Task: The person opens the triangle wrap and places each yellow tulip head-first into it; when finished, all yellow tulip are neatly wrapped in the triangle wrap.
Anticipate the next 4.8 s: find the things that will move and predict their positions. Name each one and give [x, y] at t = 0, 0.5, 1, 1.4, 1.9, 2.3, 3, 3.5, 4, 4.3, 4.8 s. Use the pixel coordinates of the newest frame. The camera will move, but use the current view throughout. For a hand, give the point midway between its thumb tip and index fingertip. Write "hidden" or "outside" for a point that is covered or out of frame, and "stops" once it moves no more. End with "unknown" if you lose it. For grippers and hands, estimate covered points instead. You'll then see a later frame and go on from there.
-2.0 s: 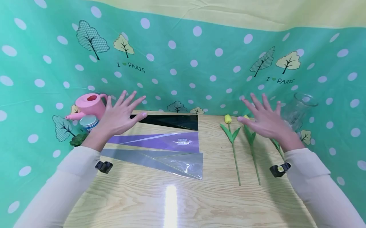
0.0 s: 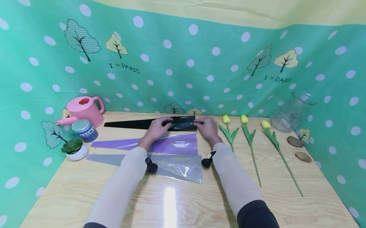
yellow tulip: [232, 144] [232, 144] [232, 144] [232, 144] [232, 144] [232, 144] [232, 146] [239, 120] [239, 108] [234, 112] [215, 120]
right hand: [192, 123] [192, 122] [191, 118] [193, 118] [226, 132] [235, 148] [232, 151] [232, 129] [228, 112] [223, 114] [204, 121]

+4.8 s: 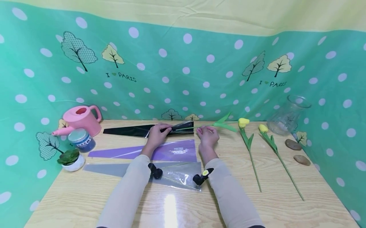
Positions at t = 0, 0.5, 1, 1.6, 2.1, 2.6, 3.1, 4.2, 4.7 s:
yellow tulip: [213, 125] [210, 127] [205, 130] [206, 131] [206, 130] [202, 129] [195, 128] [187, 132] [186, 133]
right hand: [202, 126] [198, 128] [198, 128] [222, 127] [220, 127] [218, 126] [211, 125] [200, 126] [218, 122]

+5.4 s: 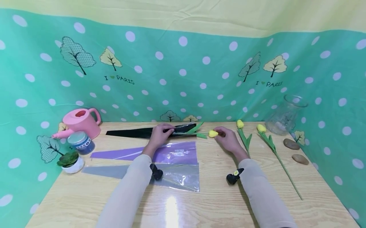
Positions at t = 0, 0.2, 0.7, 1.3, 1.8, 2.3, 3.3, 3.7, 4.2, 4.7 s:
yellow tulip: [185, 134] [184, 133] [177, 132] [171, 134] [166, 133] [165, 132] stops
left hand: [172, 129] [173, 129] [173, 130] [174, 130] [174, 130] [174, 129] [170, 132] [172, 144] [173, 149] [172, 150]
right hand: [213, 134] [213, 132] [206, 129] [197, 130] [193, 132] [191, 129] [192, 152] [192, 153] [192, 153] [193, 148]

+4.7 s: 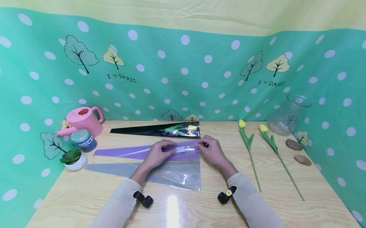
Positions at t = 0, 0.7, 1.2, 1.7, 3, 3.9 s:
yellow tulip: [250, 151] [250, 151] [250, 151] [249, 151] [245, 138] [235, 135]
right hand: [194, 147] [197, 143] [237, 147] [252, 155] [244, 144] [228, 137]

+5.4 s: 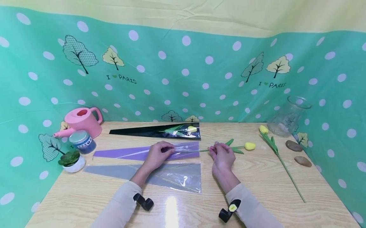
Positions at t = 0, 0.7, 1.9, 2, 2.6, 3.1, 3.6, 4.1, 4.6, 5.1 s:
yellow tulip: [217, 149] [216, 149] [206, 146] [204, 146] [190, 147] [186, 147] [184, 151] stops
right hand: [216, 143] [236, 145] [228, 143] [226, 143] [210, 145] [202, 144] [215, 140] [217, 145] stops

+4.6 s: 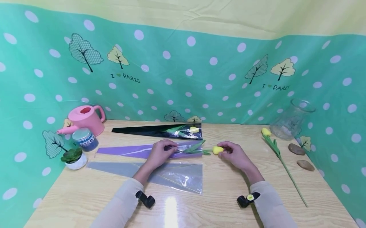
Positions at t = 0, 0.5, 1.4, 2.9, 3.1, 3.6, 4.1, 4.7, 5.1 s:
yellow tulip: [186, 151] [187, 151] [173, 151] [165, 150] stops
left hand: [175, 149] [176, 149] [178, 149] [176, 146] [174, 153] [173, 166] [175, 170] stops
right hand: [217, 151] [217, 149] [205, 151] [199, 173] [197, 176] [199, 174] [200, 173] [201, 174] [200, 169]

